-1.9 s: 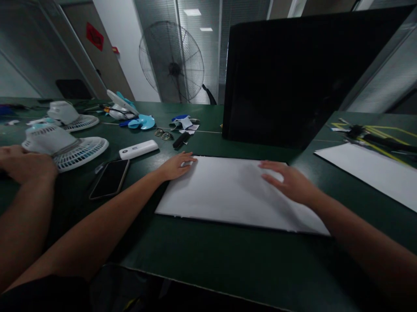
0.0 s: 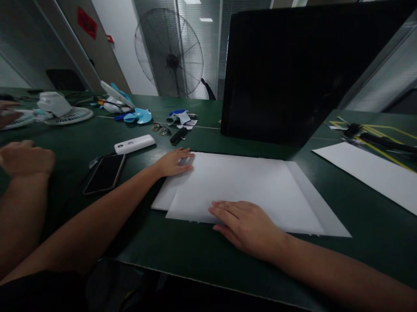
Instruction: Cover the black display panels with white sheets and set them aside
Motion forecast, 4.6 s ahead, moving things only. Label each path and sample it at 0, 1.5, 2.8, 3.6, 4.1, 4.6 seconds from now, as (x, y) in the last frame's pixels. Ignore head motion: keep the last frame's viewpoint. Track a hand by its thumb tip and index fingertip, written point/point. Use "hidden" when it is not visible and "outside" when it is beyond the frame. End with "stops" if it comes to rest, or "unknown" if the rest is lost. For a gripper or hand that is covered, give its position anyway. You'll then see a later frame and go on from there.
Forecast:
black display panel: (236, 188) (236, 188) (236, 188) (236, 188) (236, 185) (241, 180)
white sheet: (251, 191) (235, 187) hidden hidden hidden hidden
white sheet: (375, 172) hidden (235, 185) (235, 184) (234, 182) (235, 168)
left hand: (193, 167)/(194, 155) (192, 163)/(193, 157) (183, 162)/(192, 152) (191, 163)/(192, 154) (188, 162)/(192, 152) (181, 163)/(190, 156)

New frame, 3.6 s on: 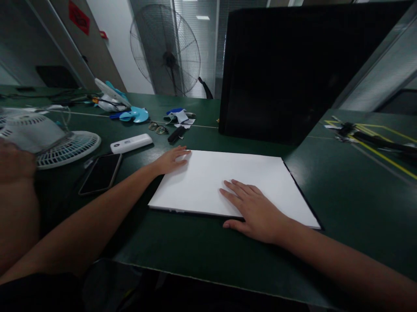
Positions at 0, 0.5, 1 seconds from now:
black display panel: (235, 184) (236, 183) (242, 178)
white sheet: (235, 182) (234, 180) (237, 166)
left hand: (189, 162)/(191, 153) (186, 161)/(191, 151) (180, 163)/(188, 155)
right hand: (223, 225)/(220, 191) (232, 220)/(222, 215) (270, 196)/(257, 187)

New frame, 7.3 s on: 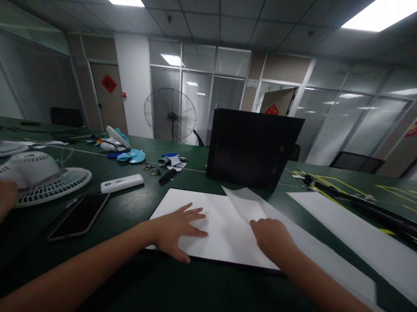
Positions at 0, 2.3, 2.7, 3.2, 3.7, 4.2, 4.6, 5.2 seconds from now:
white sheet: (293, 238) (213, 213) hidden hidden hidden hidden hidden hidden
white sheet: (362, 238) (300, 236) (226, 216) (218, 218) (215, 218) (216, 215) stops
left hand: (186, 267)/(210, 235) (194, 241)/(202, 224) (188, 225)/(180, 223) (180, 213)/(184, 198) (180, 208)/(184, 195) (181, 208)/(184, 201) stops
right hand: (253, 233)/(248, 233) (277, 226)/(266, 220) (222, 243)/(215, 229) (235, 224)/(236, 211) (256, 214)/(267, 207) (253, 215)/(258, 206) (228, 252)/(220, 230) (224, 245)/(221, 225)

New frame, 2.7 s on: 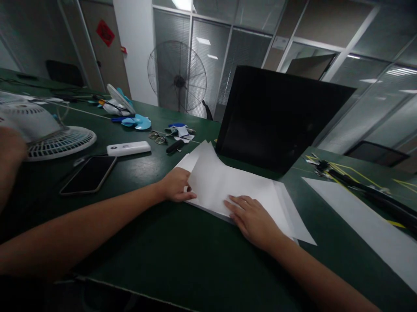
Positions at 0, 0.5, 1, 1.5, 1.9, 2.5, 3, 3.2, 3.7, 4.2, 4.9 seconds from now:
white sheet: (241, 192) (229, 193) (225, 192) (225, 190) (224, 188) (224, 188) (226, 188) (226, 188) (226, 188) hidden hidden
white sheet: (368, 225) (368, 225) (368, 225) (368, 225) (368, 225) (368, 225) (368, 225) (384, 247) (344, 248) (237, 195) (227, 189)
left hand: (199, 197)/(189, 193) (188, 183)/(192, 169) (189, 178)/(192, 167) (189, 179)/(193, 172) (192, 176)/(191, 171) (190, 176)/(191, 171) (189, 175)/(193, 172) (189, 175)/(192, 172) (188, 175)/(193, 172) (192, 179)/(193, 170) (187, 174)/(193, 170)
right hand: (232, 216)/(224, 202) (245, 200)/(247, 188) (268, 193)/(279, 188) (263, 193)/(268, 186) (237, 226)/(230, 204) (234, 219)/(230, 200) (320, 202)/(334, 205) (310, 205)/(319, 204) (269, 206)/(266, 206) (228, 235)/(220, 211) (231, 223)/(226, 203)

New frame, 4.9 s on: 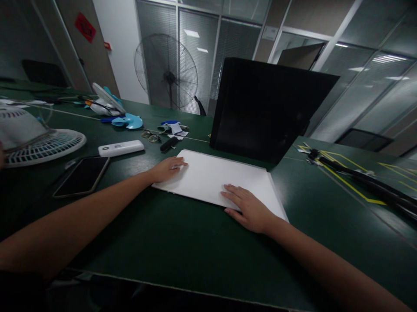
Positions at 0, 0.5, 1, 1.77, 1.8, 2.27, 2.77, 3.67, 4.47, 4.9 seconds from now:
black display panel: hidden hidden hidden (233, 175) (233, 175) (234, 177) (260, 175) (353, 204) hidden hidden
white sheet: (220, 179) (221, 179) (221, 177) (231, 167) (230, 167) (234, 174) hidden hidden hidden hidden
black display panel: hidden hidden hidden hidden hidden hidden hidden hidden (280, 182) (216, 192)
left hand: (182, 169)/(187, 165) (184, 172)/(188, 165) (185, 172)/(186, 163) (180, 168)/(186, 157) (180, 169)/(186, 157) (181, 171)/(190, 162) (187, 173)/(188, 162) (188, 174)/(189, 165) (179, 152)/(184, 154) (185, 164)/(186, 158)
right hand: (226, 211)/(221, 194) (226, 210)/(222, 194) (230, 208)/(225, 197) (257, 193)/(246, 189) (259, 193)/(247, 188) (243, 196)/(239, 190) (290, 180)/(289, 174) (350, 164)/(357, 170) (294, 191)/(289, 184) (218, 238)/(210, 217)

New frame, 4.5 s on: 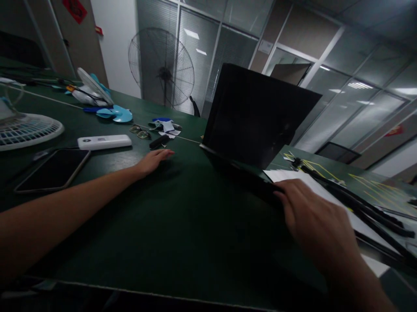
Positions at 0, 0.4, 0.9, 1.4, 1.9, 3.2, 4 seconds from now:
black display panel: (267, 186) (206, 194) (203, 195) stops
white sheet: (332, 206) (332, 206) (332, 206) (332, 206) (332, 206) (326, 218) (276, 203)
left hand: (170, 151)/(174, 154) (175, 164)/(176, 158) (174, 174)/(178, 163) (174, 174)/(178, 163) (175, 172)/(178, 163) (175, 171)/(178, 161) (172, 160)/(171, 155)
right hand: (279, 196)/(274, 189) (203, 241)/(197, 220) (263, 181)/(264, 173) (282, 188)/(285, 187) (240, 192)/(235, 184) (268, 191)/(273, 192) (245, 202)/(242, 201)

